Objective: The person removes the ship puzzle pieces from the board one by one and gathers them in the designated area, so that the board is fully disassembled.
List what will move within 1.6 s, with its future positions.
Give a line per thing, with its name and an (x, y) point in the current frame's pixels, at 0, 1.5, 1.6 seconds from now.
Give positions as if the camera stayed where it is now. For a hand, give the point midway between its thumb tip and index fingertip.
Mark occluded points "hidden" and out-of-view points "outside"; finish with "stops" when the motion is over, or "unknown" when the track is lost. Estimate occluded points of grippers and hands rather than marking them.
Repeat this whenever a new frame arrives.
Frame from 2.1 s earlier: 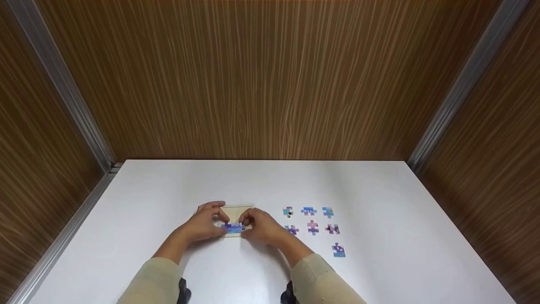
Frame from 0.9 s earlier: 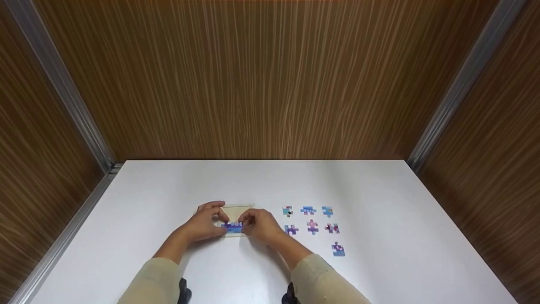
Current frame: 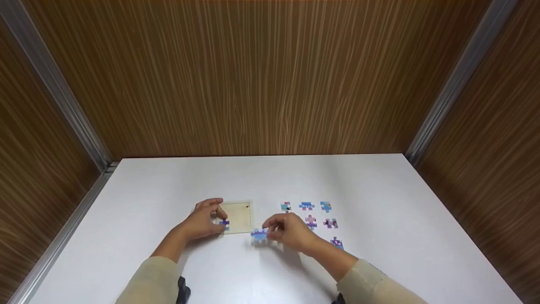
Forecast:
wide blue and purple puzzle edge piece: (259, 235) (316, 243) (316, 243)
right hand: (271, 231) (325, 240) (325, 241)

